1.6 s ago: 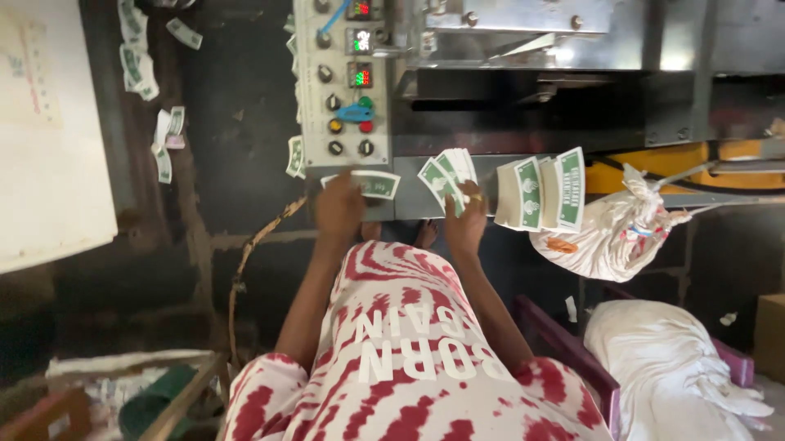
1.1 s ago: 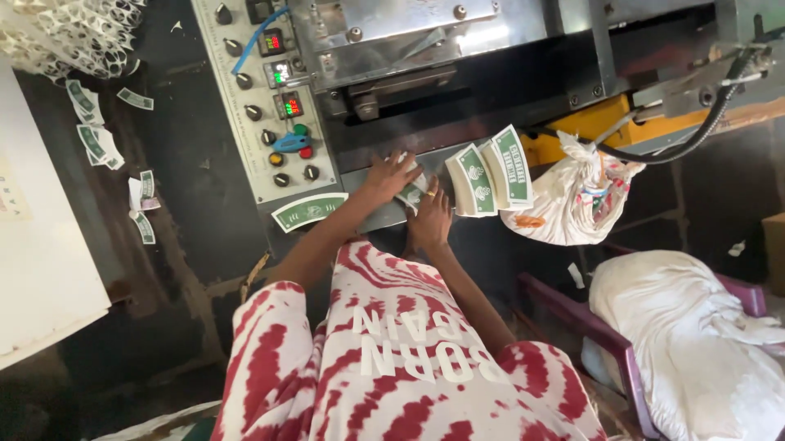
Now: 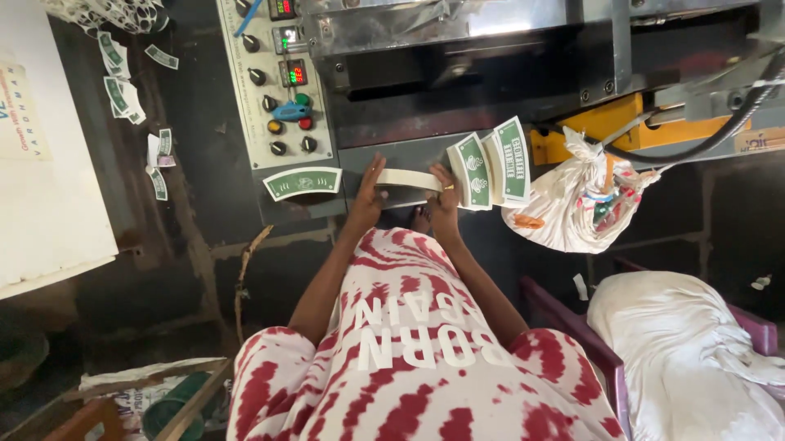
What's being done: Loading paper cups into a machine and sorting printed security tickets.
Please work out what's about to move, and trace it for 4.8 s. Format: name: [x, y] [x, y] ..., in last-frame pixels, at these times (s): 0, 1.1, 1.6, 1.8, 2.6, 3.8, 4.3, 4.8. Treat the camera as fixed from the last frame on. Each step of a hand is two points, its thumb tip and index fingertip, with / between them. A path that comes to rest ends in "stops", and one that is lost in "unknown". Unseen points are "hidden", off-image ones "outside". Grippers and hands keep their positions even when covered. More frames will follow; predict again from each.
thick stack of green printed paper cup blanks: [470, 172] [476, 172] [470, 178] [461, 190] [404, 186] [406, 229] [431, 280] [427, 273]
left hand: [384, 194]/[384, 161] [480, 142]/[482, 134] [478, 168]/[479, 154] [472, 177]/[473, 164] [387, 197]/[410, 183] [366, 221]/[429, 207] [366, 244]/[420, 240] [371, 255]/[417, 254]
right hand: [427, 195]/[430, 171] [490, 207]/[498, 209] [479, 207]/[470, 204] [459, 219]/[455, 210] [404, 245]/[451, 173] [393, 270]/[419, 185] [505, 212]/[427, 154] [507, 200]/[429, 195]

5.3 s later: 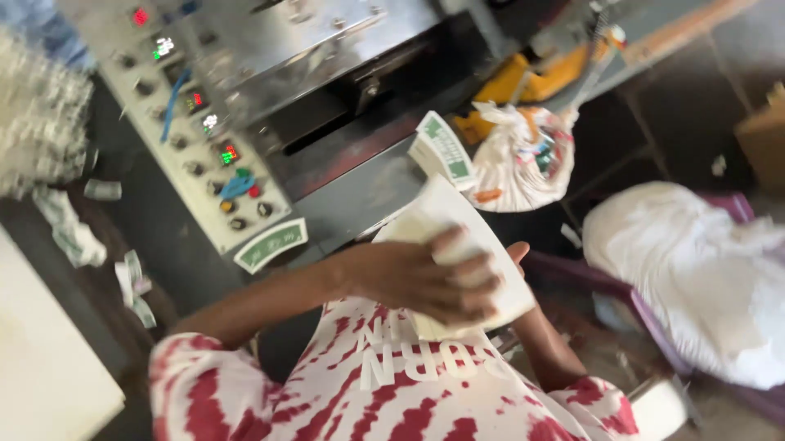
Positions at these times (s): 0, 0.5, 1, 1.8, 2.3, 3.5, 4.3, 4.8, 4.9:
thick stack of green printed paper cup blanks: [456, 261] [459, 388] outside outside outside outside stops
left hand: [452, 297]/[490, 295] outside outside outside outside outside outside outside outside
right hand: [520, 240]/[462, 219] [506, 365]/[496, 319] outside outside outside outside outside outside outside

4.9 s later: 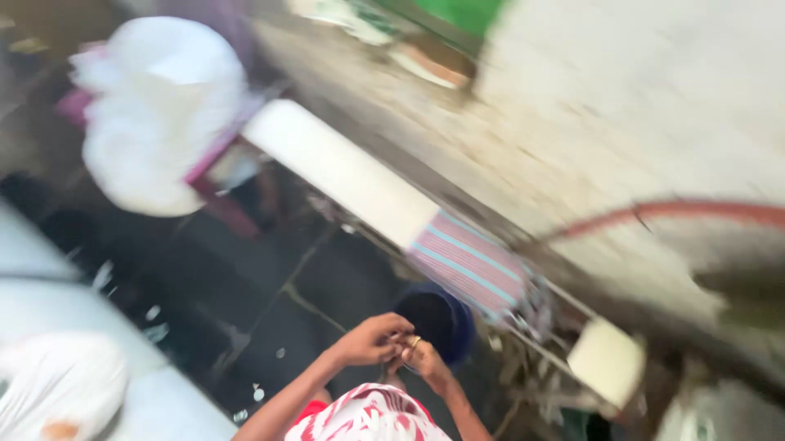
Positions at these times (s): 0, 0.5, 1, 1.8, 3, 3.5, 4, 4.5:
small stack of green printed paper cup blanks: hidden outside outside outside outside [256, 385] [556, 329] [590, 323]
left hand: [394, 346]/[410, 329] outside outside outside outside [268, 390]/[279, 359] [400, 357]/[402, 342] [347, 375]/[343, 376]
right hand: [407, 347]/[395, 345] outside outside outside outside [239, 413]/[254, 357] [545, 326]/[580, 335] [582, 314]/[622, 330]

